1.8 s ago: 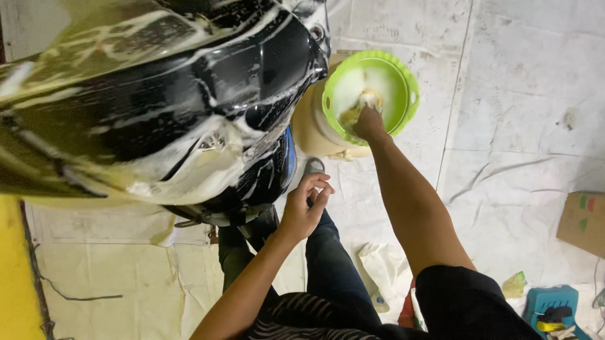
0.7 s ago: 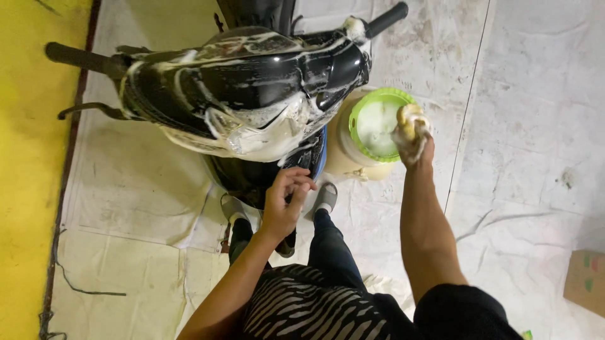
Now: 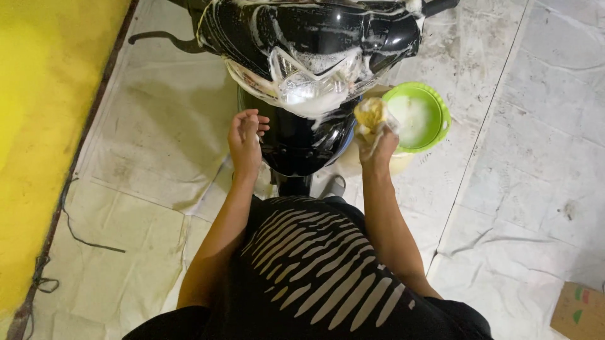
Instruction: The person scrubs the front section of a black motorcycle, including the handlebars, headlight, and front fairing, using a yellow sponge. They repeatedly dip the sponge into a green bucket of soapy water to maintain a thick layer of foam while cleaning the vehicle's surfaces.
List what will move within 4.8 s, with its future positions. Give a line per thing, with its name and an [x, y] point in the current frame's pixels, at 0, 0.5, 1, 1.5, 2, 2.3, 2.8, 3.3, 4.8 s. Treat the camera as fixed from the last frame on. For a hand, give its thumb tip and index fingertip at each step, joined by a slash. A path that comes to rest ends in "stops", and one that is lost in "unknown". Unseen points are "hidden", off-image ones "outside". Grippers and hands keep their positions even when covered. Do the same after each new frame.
yellow sponge: [372, 115] [316, 129] [314, 128] [312, 128] [313, 126] [301, 118] [315, 120] [324, 125] [315, 141]
left hand: [255, 116]/[258, 113] [261, 116]/[260, 108] [273, 114]/[262, 98] [290, 134]/[282, 103] [284, 138]/[282, 103] [280, 135]/[268, 97] [281, 139]/[277, 102] [283, 138]/[280, 102] [290, 128]/[287, 103]
right hand: [382, 120]/[386, 117] [322, 132]/[319, 122] [308, 141]/[318, 126] [313, 136]/[320, 127] [310, 142]/[312, 134] [297, 136]/[295, 127] [315, 132]/[315, 128] [315, 128]/[325, 123] [308, 163]/[311, 147]

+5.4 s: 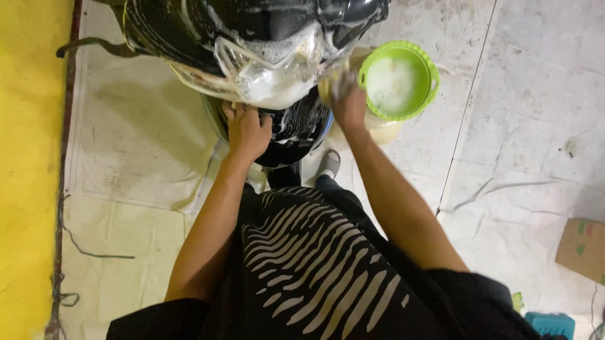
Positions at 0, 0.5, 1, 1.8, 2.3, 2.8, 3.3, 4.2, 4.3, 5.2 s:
yellow sponge: [334, 87] [317, 109] [318, 113] [319, 137] [326, 91] [301, 117] [317, 117] [339, 117] [339, 117] [334, 101]
right hand: [335, 82]/[342, 76] [312, 110]/[325, 98] [313, 123]/[321, 109] [311, 145]/[323, 134] [319, 93]/[328, 90] [286, 128]/[286, 119] [312, 59]/[322, 44] [328, 123]/[346, 112] [328, 125]/[345, 114] [328, 103]/[344, 86]

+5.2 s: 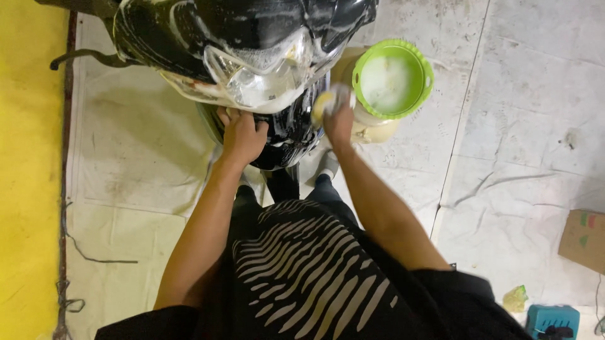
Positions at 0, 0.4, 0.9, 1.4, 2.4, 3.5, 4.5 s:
yellow sponge: [327, 103] [311, 139] [327, 141] [332, 94] [385, 111] [398, 102] [212, 108]
left hand: [263, 125]/[251, 100] [264, 125]/[253, 100] [265, 125]/[253, 99] [264, 128]/[252, 99] [347, 185]/[352, 171] [312, 171]/[316, 165] [214, 148]/[202, 127]
right hand: [321, 106]/[336, 88] [302, 145]/[317, 142] [320, 147]/[337, 131] [328, 92]/[334, 85] [383, 113]/[383, 105] [407, 97]/[396, 90] [222, 119]/[225, 116]

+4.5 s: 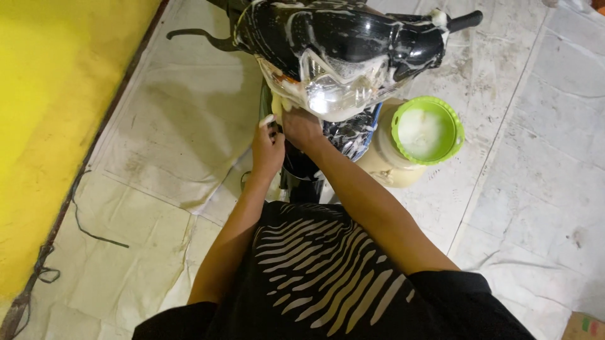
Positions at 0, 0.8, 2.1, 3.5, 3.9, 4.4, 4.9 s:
yellow sponge: [281, 106] [310, 134] [270, 101] [341, 138] [273, 139] [270, 131] [325, 142]
left hand: [279, 134]/[274, 115] [310, 136]/[304, 122] [277, 110]/[259, 101] [343, 151]/[341, 149] [275, 148]/[270, 145] [271, 140]/[266, 139] [307, 130]/[300, 127]
right hand: [286, 117]/[288, 115] [347, 142]/[359, 121] [349, 153]/[363, 131] [353, 154]/[361, 131] [347, 151]/[346, 134] [341, 159]/[342, 155] [325, 151]/[327, 150]

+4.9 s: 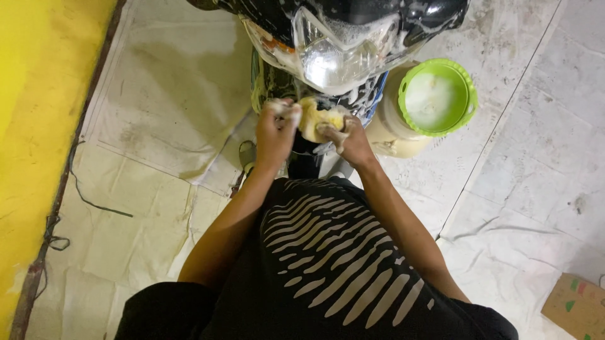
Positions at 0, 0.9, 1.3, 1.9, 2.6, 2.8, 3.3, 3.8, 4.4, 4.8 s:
yellow sponge: [320, 121] [289, 110] [314, 120] [296, 119] [328, 122] [377, 112] [285, 103] [361, 104] [332, 122] [354, 115]
left hand: [299, 108]/[291, 103] [269, 129]/[261, 116] [298, 131]/[295, 120] [278, 127]/[275, 116] [289, 126]/[277, 112] [279, 123]/[271, 117] [273, 127]/[272, 118] [284, 127]/[278, 120] [307, 135]/[304, 126] [324, 129]/[320, 127]
right hand: [319, 131]/[321, 129] [289, 127]/[291, 121] [315, 133]/[320, 126] [299, 133]/[297, 116] [336, 135]/[333, 120] [372, 118]/[377, 108] [289, 125]/[289, 118] [362, 103]/[363, 99] [326, 138]/[330, 129] [357, 114]/[372, 109]

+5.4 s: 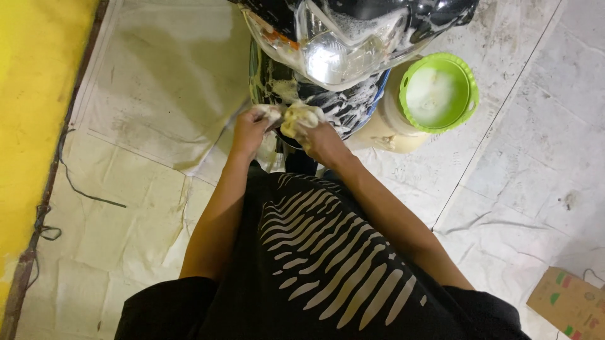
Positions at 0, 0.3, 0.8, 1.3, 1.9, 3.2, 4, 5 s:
yellow sponge: [300, 119] [281, 114] [319, 118] [314, 118] [334, 115] [329, 105] [370, 96] [381, 79]
left hand: [270, 118]/[270, 111] [259, 112]/[265, 112] [278, 112]/[276, 106] [279, 114]/[277, 107] [288, 121]/[283, 116] [293, 111]/[279, 99] [281, 107]/[261, 84] [312, 96]/[305, 66]
right hand: [300, 141]/[293, 125] [281, 130]/[272, 122] [322, 130]/[316, 116] [311, 131]/[304, 114] [335, 134]/[328, 117] [327, 120]/[327, 109] [352, 106]/[356, 103] [369, 81]/[362, 77]

